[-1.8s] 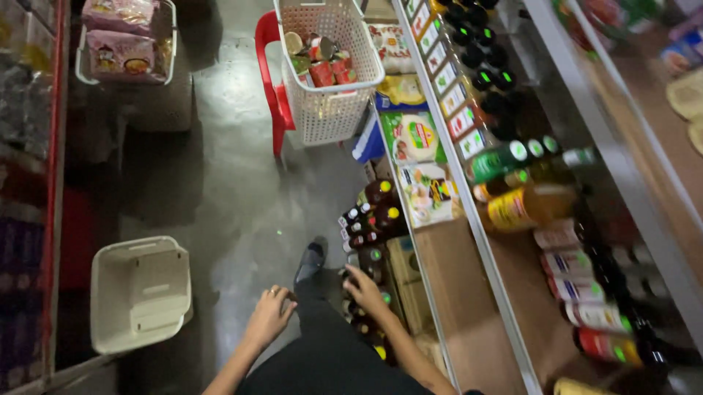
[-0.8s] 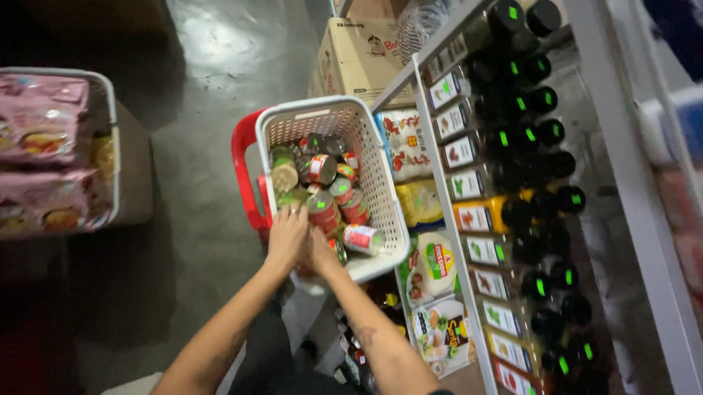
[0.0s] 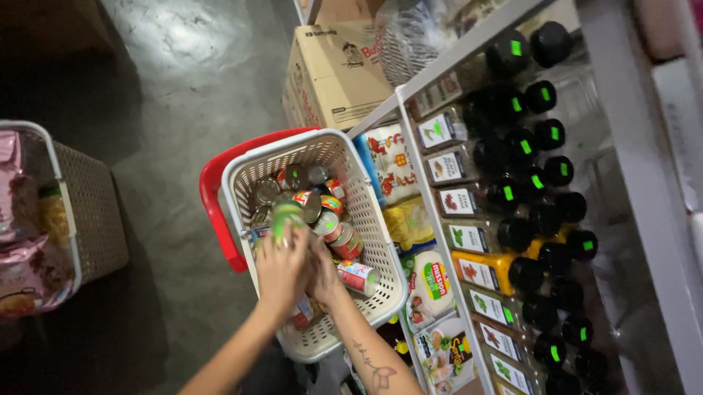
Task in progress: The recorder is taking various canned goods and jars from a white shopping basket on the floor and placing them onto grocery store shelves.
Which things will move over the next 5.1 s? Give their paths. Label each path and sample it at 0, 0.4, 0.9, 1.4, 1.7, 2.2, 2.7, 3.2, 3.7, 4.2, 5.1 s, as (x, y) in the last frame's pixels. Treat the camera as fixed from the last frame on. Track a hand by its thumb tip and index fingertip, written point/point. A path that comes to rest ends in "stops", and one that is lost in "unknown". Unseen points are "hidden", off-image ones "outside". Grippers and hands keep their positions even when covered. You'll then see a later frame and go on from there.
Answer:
green Marca Pina parmesan jar: (288, 224) (365, 296) outside outside outside outside outside outside outside outside outside
left hand: (300, 260)/(301, 228) (389, 330)/(364, 260) outside outside outside outside outside outside outside outside outside
right hand: (315, 241)/(293, 245) (377, 309)/(403, 265) outside outside outside outside outside outside outside outside outside

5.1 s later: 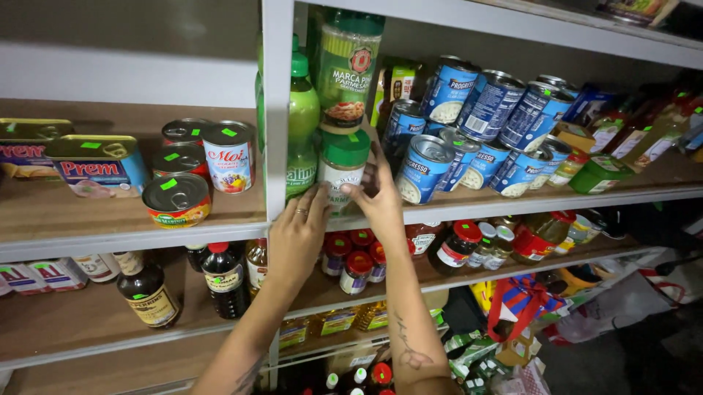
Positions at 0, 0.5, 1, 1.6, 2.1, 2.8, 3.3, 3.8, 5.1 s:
green Marca Pina parmesan jar: (347, 71) (347, 71) (357, 75) (335, 89) stops
left hand: (329, 208)/(323, 185) (336, 214)/(338, 181) (366, 190)/(357, 150) (354, 199)/(333, 163) (328, 260)/(328, 234) outside outside outside outside
right hand: (341, 186)/(373, 142) (350, 181)/(378, 142) (342, 121)/(376, 75) (363, 151)/(389, 120) (363, 233)/(371, 205) outside outside outside outside

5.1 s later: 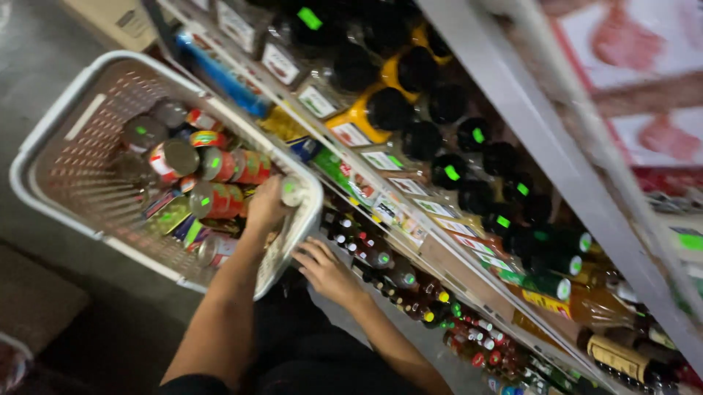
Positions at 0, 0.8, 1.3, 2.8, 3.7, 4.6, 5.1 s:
tall red and pale blue Moi can: (288, 194) (404, 306) outside outside outside outside outside
left hand: (297, 206)/(286, 177) (359, 265)/(363, 244) unknown
right hand: (301, 272)/(291, 253) (415, 334)/(437, 276) outside outside outside outside outside

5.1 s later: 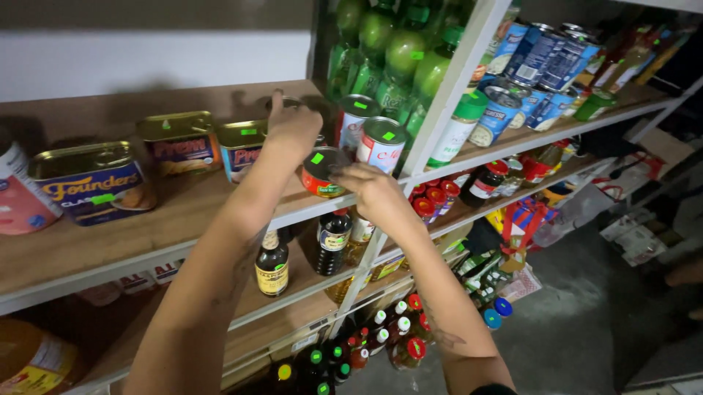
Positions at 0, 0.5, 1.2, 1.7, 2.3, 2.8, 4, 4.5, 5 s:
short red pull-tab tin: (325, 172) (328, 174) (322, 179) (316, 178) (338, 178) stops
left hand: (305, 127)/(307, 130) (307, 140)/(308, 149) (314, 103)/(312, 106) (328, 101)/(300, 118) (308, 347)/(299, 342) outside outside outside outside
right hand: (365, 195)/(336, 176) (367, 202)/(335, 181) (327, 181)/(325, 152) (310, 178)/(318, 156) (360, 295)/(347, 301) outside outside outside outside

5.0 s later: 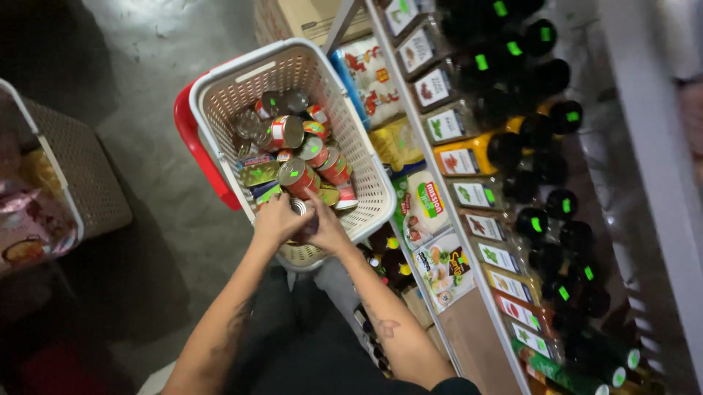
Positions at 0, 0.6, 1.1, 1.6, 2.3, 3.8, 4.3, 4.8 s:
tall red and pale blue Moi can: (301, 216) (434, 343) outside outside outside outside stops
left hand: (311, 212)/(288, 201) (417, 334)/(415, 285) outside outside outside outside (321, 389)/(316, 378) (297, 352)/(298, 344)
right hand: (298, 237)/(309, 190) (454, 312)/(434, 277) outside outside outside outside outside (365, 344)/(361, 329)

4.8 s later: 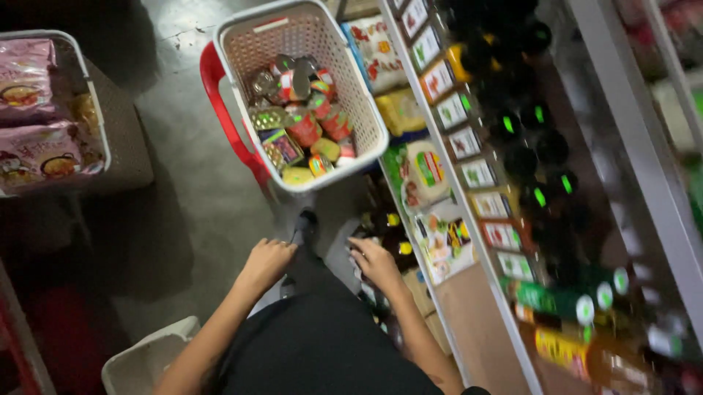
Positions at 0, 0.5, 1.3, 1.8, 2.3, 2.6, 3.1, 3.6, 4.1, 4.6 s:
short red and yellow tin: (320, 166) (320, 166) (319, 176) (302, 153) (330, 142) (410, 179) (529, 317) outside outside outside
flat gold rectangular tin: (297, 176) (297, 176) (298, 175) (308, 172) (321, 169) (332, 166) hidden hidden hidden hidden
left hand: (289, 258)/(290, 253) (283, 178)/(281, 173) (292, 188)/(293, 186) (296, 127)/(306, 143) (313, 130)/(333, 140) (395, 169)/(406, 169) (487, 321)/(540, 283) outside outside outside
right hand: (353, 253)/(350, 239) (334, 153)/(333, 146) (310, 180)/(330, 172) (294, 149)/(304, 146) (346, 136)/(347, 127) (412, 192)/(423, 176) (495, 335)/(563, 311) outside outside outside

